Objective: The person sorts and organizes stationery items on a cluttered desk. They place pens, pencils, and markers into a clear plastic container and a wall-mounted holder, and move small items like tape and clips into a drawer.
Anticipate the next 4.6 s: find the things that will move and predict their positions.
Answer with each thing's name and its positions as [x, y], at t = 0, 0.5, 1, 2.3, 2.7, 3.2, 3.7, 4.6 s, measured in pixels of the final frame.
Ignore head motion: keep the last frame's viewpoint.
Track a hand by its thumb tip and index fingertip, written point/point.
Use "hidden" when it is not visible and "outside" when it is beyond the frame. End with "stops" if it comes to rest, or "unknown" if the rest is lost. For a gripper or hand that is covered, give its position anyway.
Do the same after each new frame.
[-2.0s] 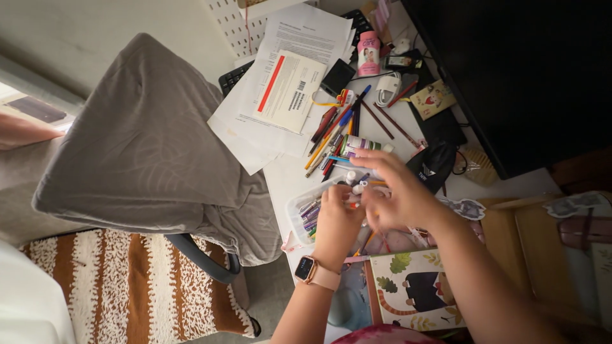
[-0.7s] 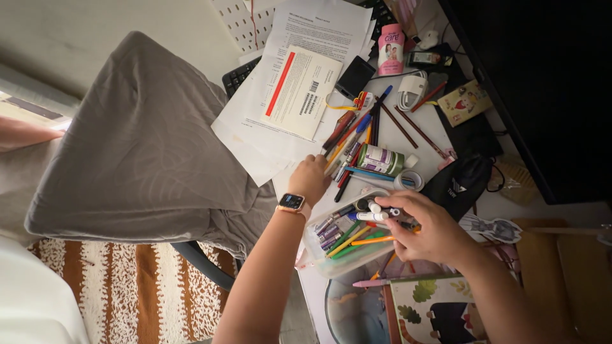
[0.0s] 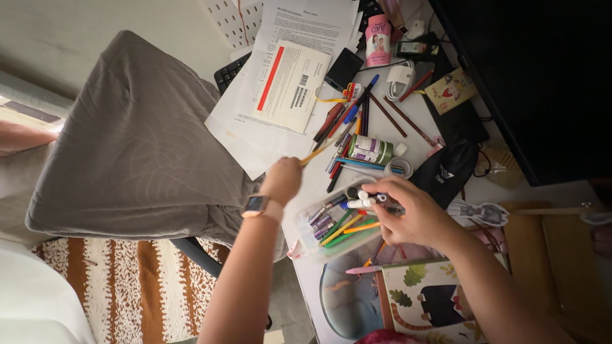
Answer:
yellow pencil: [315, 153] [308, 222] hidden [334, 207] hidden hidden hidden hidden
thick red pen with dark cap: [329, 121] [329, 121] [329, 121] [366, 105] [362, 74] outside hidden hidden
green bottle with purple and white label: [371, 150] [371, 150] [371, 150] [413, 117] [410, 115] stops
left hand: [301, 168]/[298, 169] [281, 247]/[280, 244] [352, 227]/[357, 221] [365, 115]/[363, 103] [341, 65]/[353, 62] outside unknown
right hand: [378, 214]/[368, 191] [376, 213]/[363, 188] [396, 177]/[380, 160] [366, 133]/[362, 103] [383, 78]/[380, 68] unknown

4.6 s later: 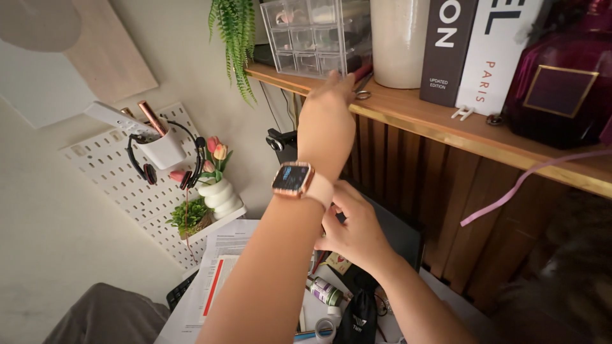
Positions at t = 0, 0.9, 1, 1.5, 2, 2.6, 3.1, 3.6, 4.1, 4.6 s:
metal tweezers: hidden hidden hidden hidden hidden [261, 67] [245, 65] [237, 60] [255, 17] hidden
left hand: [347, 93]/[350, 73] [359, 63]/[358, 54] [410, 80]/[408, 69] outside outside [245, 87]/[237, 81] [230, 75]/[226, 73] [218, 69]/[214, 67] [240, 17]/[235, 16] [270, 13]/[258, 23]
right hand: [315, 215]/[314, 191] [320, 222]/[322, 205] [319, 219]/[318, 199] [314, 212]/[304, 203] [327, 209]/[320, 197] [268, 95]/[262, 88] [309, 38]/[295, 18] unknown

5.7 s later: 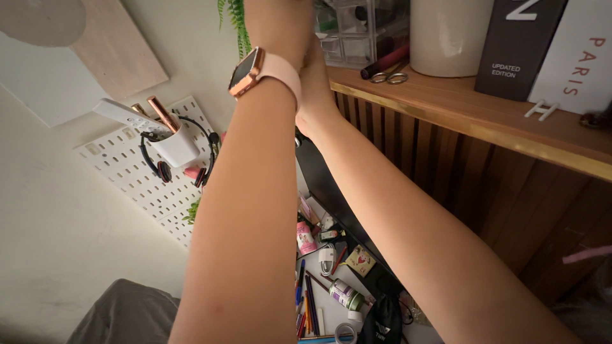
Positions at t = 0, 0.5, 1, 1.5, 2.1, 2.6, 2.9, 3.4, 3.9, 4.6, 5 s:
black drawstring pouch: [383, 320] [383, 320] [383, 320] [383, 320] outside outside outside outside stops
left hand: outside outside/[290, 9] [277, 122]/[272, 121] outside outside outside outside outside outside outside outside
right hand: [285, 47]/[295, 28] [273, 55]/[296, 23] [300, 127]/[293, 115] [361, 274]/[354, 273] [409, 341]/[388, 313] outside/[412, 335] outside/[434, 337] outside outside outside outside/[384, 326]

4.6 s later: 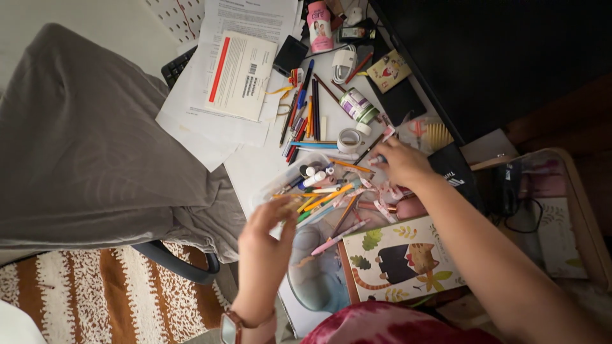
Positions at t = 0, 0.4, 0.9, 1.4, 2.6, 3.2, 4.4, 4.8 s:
gold tube: [290, 206] [315, 191] [310, 197] [310, 197] [310, 197] hidden hidden hidden
white and blue glue stick: [381, 158] [383, 146] [384, 123] [369, 142] [370, 79] hidden hidden hidden
small silver and purple clips: hidden hidden [291, 130] [298, 117] [318, 60] hidden hidden hidden
left hand: [295, 213]/[289, 201] [302, 202]/[303, 190] [278, 142]/[281, 136] [294, 130]/[285, 123] [316, 49]/[314, 41] unknown
right hand: [377, 167]/[376, 155] [381, 154]/[381, 129] [377, 135]/[374, 119] [367, 139]/[365, 131] [375, 76]/[369, 61] unknown

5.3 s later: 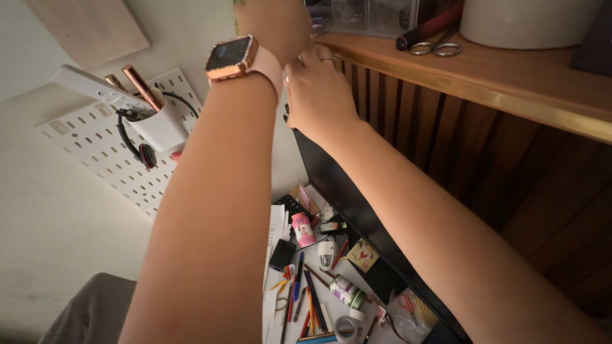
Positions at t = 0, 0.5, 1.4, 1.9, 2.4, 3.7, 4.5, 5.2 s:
white and blue glue stick: hidden [290, 59] outside outside outside hidden hidden hidden
small silver and purple clips: [314, 2] [331, 12] [331, 12] [331, 12] [331, 12] [331, 12] [331, 12] hidden
small clear plastic drawer: [321, 19] [311, 14] [311, 14] [327, 4] [333, 7] [333, 7] [333, 7] hidden
left hand: [293, 15]/[288, 18] [265, 3]/[270, 11] outside/[289, 3] outside outside outside outside outside
right hand: [292, 110]/[295, 73] [273, 61]/[279, 38] [303, 85]/[296, 64] [315, 75]/[296, 69] [316, 74]/[300, 69] [313, 75]/[294, 73] [308, 89]/[298, 75] [376, 291]/[363, 278]

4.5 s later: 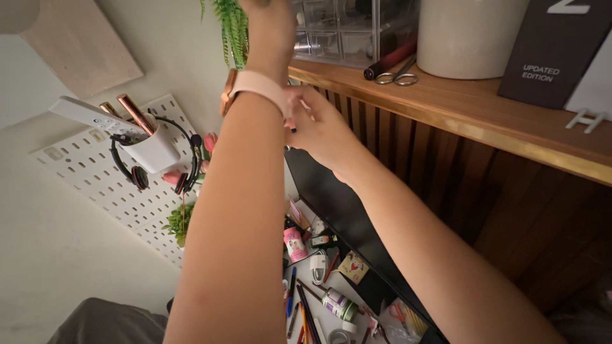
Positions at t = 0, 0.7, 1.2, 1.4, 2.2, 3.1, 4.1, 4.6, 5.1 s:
right hand: [286, 110]/[278, 99] [360, 291]/[348, 281] outside outside outside [384, 338]/[373, 313] outside outside outside

